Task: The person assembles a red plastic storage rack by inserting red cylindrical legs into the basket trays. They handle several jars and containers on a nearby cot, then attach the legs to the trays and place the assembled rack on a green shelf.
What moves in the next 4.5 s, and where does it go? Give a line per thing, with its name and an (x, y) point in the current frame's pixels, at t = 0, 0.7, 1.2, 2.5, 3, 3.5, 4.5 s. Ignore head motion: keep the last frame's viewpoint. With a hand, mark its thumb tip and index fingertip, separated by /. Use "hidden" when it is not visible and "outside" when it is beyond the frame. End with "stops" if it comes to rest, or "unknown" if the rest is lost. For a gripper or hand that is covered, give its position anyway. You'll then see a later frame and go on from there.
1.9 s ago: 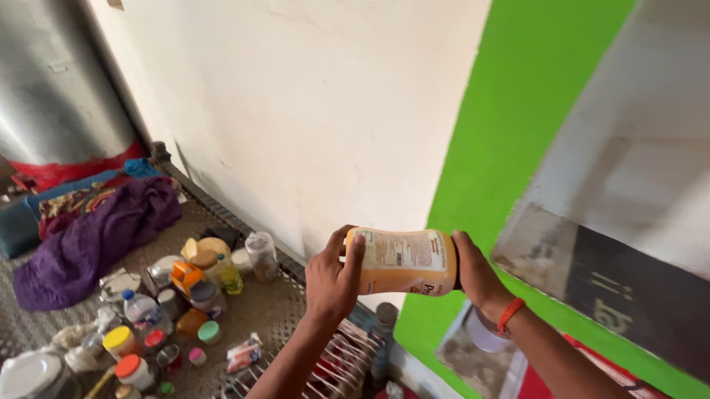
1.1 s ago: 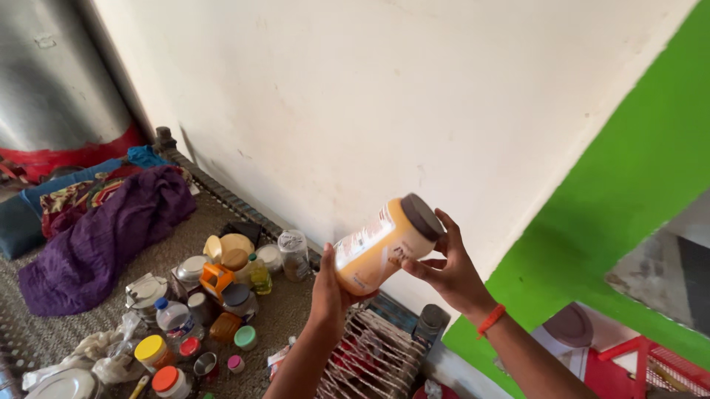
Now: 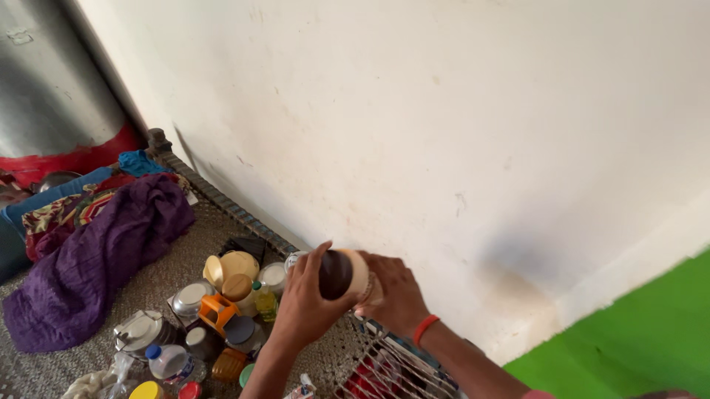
peach jar with brown lid: (348, 277) (301, 307) (293, 306) (286, 317) (291, 319) (284, 323) (284, 323)
left hand: (358, 300)/(326, 242) (300, 314)/(284, 283) (296, 311)/(279, 288) (289, 321)/(278, 299) (286, 323)/(279, 303) (279, 315)/(270, 304) (276, 300)/(269, 287)
right hand: (354, 315)/(356, 255) (395, 264)/(396, 247) (501, 185)/(513, 146) (512, 187)/(532, 146) (515, 180)/(527, 137) (479, 170)/(488, 131) (464, 174)/(474, 119)

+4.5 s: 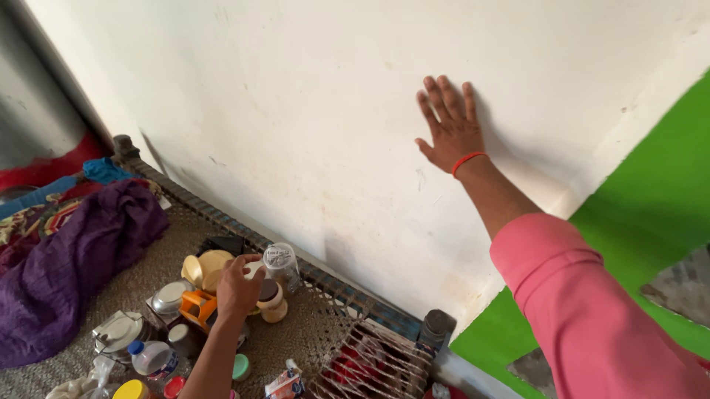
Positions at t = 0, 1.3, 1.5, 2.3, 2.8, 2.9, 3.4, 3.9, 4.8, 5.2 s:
left hand: (264, 268)/(257, 258) (459, 272)/(453, 259) (516, 286)/(511, 275) outside outside outside outside outside outside outside
right hand: (418, 140)/(421, 92) outside outside outside outside outside outside outside outside outside

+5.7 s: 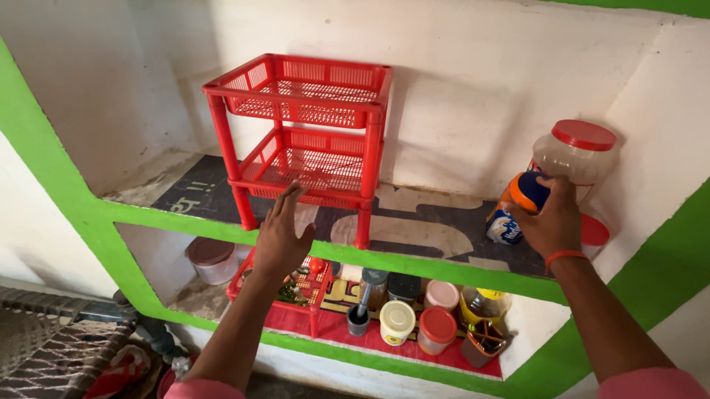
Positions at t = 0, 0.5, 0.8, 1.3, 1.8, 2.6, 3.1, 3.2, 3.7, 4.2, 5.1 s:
orange and blue Horlicks jar: (516, 208) (461, 223) (384, 237) (199, 269) (7, 309) outside outside outside outside outside outside
left hand: (310, 227)/(301, 188) (310, 232)/(300, 190) (303, 257)/(287, 211) (218, 313)/(193, 250) (47, 332)/outside outside outside outside outside outside outside
right hand: (505, 205)/(544, 180) (451, 218)/(485, 182) (376, 235)/(406, 193) (167, 276)/(202, 227) outside/(19, 269) outside outside outside outside outside outside

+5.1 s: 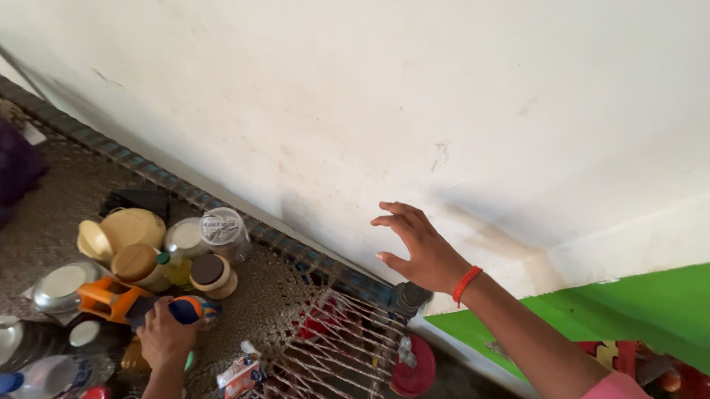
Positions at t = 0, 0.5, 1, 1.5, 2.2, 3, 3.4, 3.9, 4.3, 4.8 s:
orange and blue Horlicks jar: (194, 310) (189, 315) (193, 311) (191, 336) stops
left hand: (206, 321)/(168, 298) (201, 324)/(162, 309) (195, 309)/(173, 308) (212, 287)/(200, 280) (394, 383)/(402, 363) outside outside unknown
right hand: (380, 257)/(374, 227) (391, 256)/(384, 227) (401, 260)/(394, 230) (460, 290)/(457, 252) outside outside outside outside outside outside

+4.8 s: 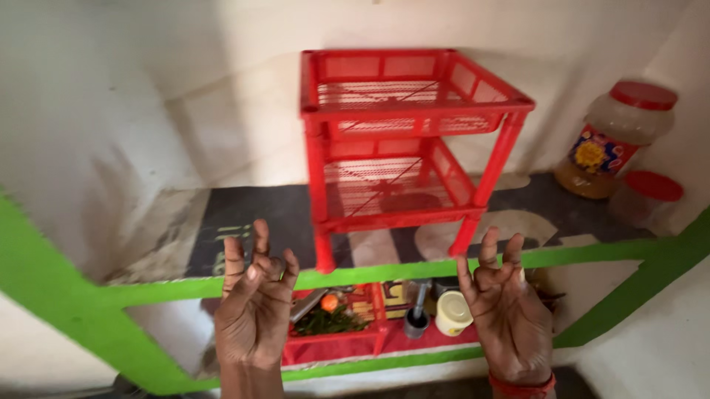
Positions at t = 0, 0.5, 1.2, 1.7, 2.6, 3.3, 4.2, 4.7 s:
small clear container with red lid: (643, 199) (643, 199) (643, 199) (615, 199) (493, 275) outside outside outside
left hand: (252, 270)/(230, 241) (310, 230)/(310, 207) (405, 240)/(421, 227) (427, 227)/(431, 222) (315, 355)/(278, 319) outside outside outside
right hand: (517, 270)/(516, 237) (573, 228)/(566, 208) (627, 188)/(627, 176) (609, 194)/(616, 174) (488, 274)/(489, 228) outside/(197, 378) outside outside

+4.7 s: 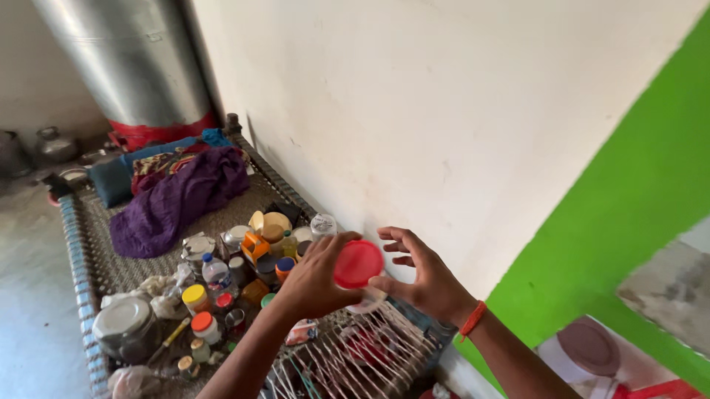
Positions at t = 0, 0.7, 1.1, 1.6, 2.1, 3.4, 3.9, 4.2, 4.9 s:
small clear container with red lid: (359, 272) (294, 274) (299, 294) (294, 312) (293, 308) (282, 299) stops
left hand: (364, 303)/(353, 238) (298, 287)/(290, 256) (303, 308)/(293, 278) (298, 321)/(285, 295) (297, 310)/(279, 295) (311, 280)/(325, 270) (383, 352)/(379, 298) outside/(457, 350) outside
right hand: (373, 283)/(380, 233) (381, 241)/(392, 220) (387, 242)/(395, 228) (392, 259)/(398, 248) (395, 269)/(401, 257) (487, 330)/(488, 306) outside outside outside

